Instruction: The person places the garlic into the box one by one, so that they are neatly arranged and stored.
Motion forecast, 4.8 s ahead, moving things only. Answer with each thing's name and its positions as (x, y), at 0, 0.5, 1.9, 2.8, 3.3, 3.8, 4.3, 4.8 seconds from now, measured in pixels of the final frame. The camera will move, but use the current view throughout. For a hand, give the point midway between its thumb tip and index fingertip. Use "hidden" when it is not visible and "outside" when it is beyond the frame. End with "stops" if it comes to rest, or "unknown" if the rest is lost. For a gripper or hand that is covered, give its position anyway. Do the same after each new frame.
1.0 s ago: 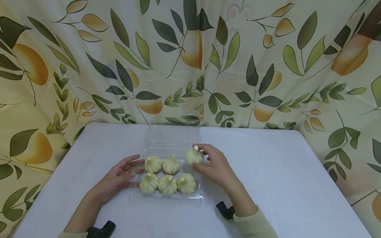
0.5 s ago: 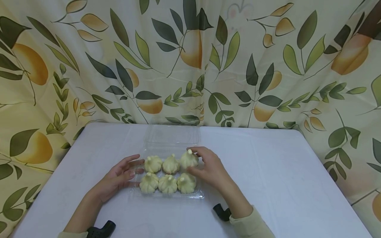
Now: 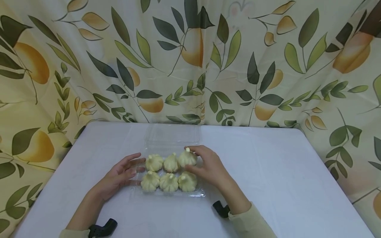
white garlic bulb: (188, 159) (188, 163) (188, 165) (200, 170) (212, 169) stops
clear plastic clamshell box: (170, 171) (170, 171) (170, 171) (182, 176) (193, 176) stops
right hand: (192, 158) (193, 161) (195, 163) (206, 168) (223, 153) (232, 137) (230, 140) (228, 140)

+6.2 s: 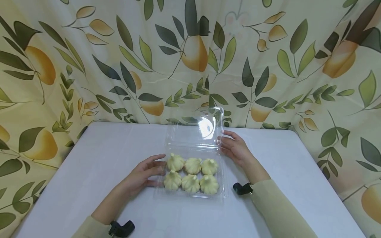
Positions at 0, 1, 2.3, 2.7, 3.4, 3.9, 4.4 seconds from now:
left hand: (170, 163) (170, 164) (170, 162) (169, 163) (168, 181) stops
right hand: (228, 135) (233, 151) (235, 174) (232, 179) (232, 181) (231, 185) (232, 187)

